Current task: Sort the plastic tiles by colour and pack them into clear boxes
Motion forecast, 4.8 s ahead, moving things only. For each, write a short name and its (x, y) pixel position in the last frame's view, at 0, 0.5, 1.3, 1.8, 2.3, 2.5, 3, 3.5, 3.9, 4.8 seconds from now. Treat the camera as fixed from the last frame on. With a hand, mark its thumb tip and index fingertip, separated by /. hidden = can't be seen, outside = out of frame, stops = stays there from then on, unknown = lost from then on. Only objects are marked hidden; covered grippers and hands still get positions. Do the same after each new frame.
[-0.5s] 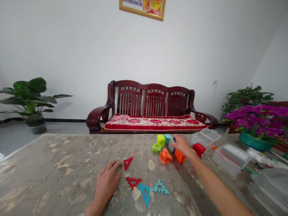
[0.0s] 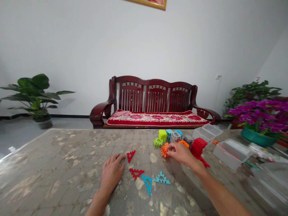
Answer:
light blue triangle tile: (162, 178) (161, 178) (175, 127) (172, 129) (169, 131) stops
bright blue triangle tile: (147, 182) (147, 182) (147, 182) (147, 182) (147, 182) (147, 182) (151, 177) (155, 176) (158, 173) (178, 132)
right hand: (170, 153)/(168, 150) (170, 184)/(167, 182) (180, 131)/(178, 131) unknown

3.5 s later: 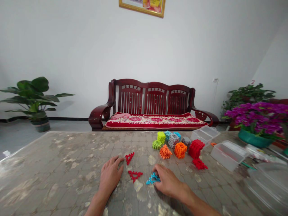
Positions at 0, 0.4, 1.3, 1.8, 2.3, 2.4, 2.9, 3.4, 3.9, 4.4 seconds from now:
bright blue triangle tile: (153, 178) (157, 175) (176, 134) stops
red triangle tile: (129, 158) (129, 158) (129, 158) (129, 158) (129, 158) (129, 158) (129, 158) (143, 160) (146, 163) (173, 162)
right hand: (159, 182)/(154, 175) (165, 176)/(160, 172) (182, 135)/(180, 136) (178, 131)/(181, 130) (178, 127)/(177, 128) (173, 128)/(171, 129) (134, 157)/(130, 153) (150, 160)/(145, 160) (152, 164)/(149, 163) (178, 166)/(174, 163)

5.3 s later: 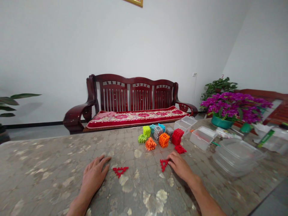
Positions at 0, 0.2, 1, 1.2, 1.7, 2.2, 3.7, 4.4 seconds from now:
red triangle tile: (164, 164) (165, 160) (180, 147) (180, 147) (180, 149) (180, 149) hidden hidden
red triangle tile: (120, 171) (120, 171) (120, 171) (120, 171) (120, 171) (130, 163) (180, 147) (180, 148)
right hand: (170, 162)/(166, 162) (172, 161)/(170, 161) (186, 150)/(185, 151) (186, 150)/(185, 151) (152, 164)/(148, 161) (129, 168)/(132, 165) (184, 147)/(184, 148) (166, 157)/(164, 159)

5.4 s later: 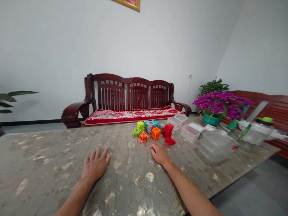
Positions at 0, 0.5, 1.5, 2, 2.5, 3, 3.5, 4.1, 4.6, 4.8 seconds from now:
clear plastic box: (216, 146) (216, 146) (216, 146) (216, 146) (217, 147) (177, 137) (121, 159) (122, 158) (118, 158) (116, 159)
clear plastic lid: (218, 139) (218, 139) (218, 139) (218, 139) (220, 139) (179, 132) (122, 152) (122, 153) (118, 153) (116, 153)
right hand: (153, 149)/(150, 149) (152, 149)/(150, 149) (153, 151)/(150, 150) (173, 140)/(170, 139) (209, 141)/(208, 138) (170, 145)/(168, 142) (117, 158)/(117, 154) (138, 145)/(133, 144) (132, 162)/(123, 155) (124, 165)/(120, 159)

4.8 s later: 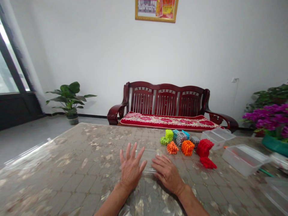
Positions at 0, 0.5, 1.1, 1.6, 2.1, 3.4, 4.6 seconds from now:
clear plastic box: (146, 164) (144, 163) (146, 165) (146, 166) (144, 166) (148, 176) (150, 161)
clear plastic lid: (146, 158) (145, 157) (146, 158) (146, 159) (146, 158) (169, 164) (214, 190)
left hand: (142, 159)/(144, 148) (143, 160)/(145, 152) (150, 167)/(149, 154) (150, 166)/(148, 163) (143, 165)/(148, 154) (135, 161)/(139, 150) (144, 158)/(144, 151)
right hand: (154, 174)/(150, 165) (151, 175)/(148, 166) (151, 167)/(148, 167) (151, 166)/(150, 169) (151, 168)/(148, 163) (181, 172)/(173, 168) (189, 189)/(186, 168)

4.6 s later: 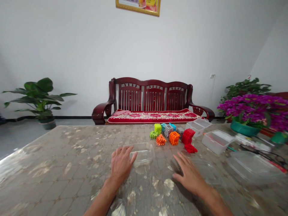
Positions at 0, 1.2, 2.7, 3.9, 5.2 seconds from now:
clear plastic lid: (194, 170) (201, 170) stops
bunch of orange tiles: (161, 140) (161, 140) (159, 140) (154, 155) (154, 155)
left hand: (134, 153)/(134, 147) (136, 161)/(133, 143) (136, 161)/(134, 143) (135, 157)/(131, 140) (138, 159)/(132, 140)
right hand: (176, 173)/(173, 156) (173, 141)/(174, 135) (166, 140)/(164, 137) (168, 148)/(163, 145) (161, 145)/(161, 141)

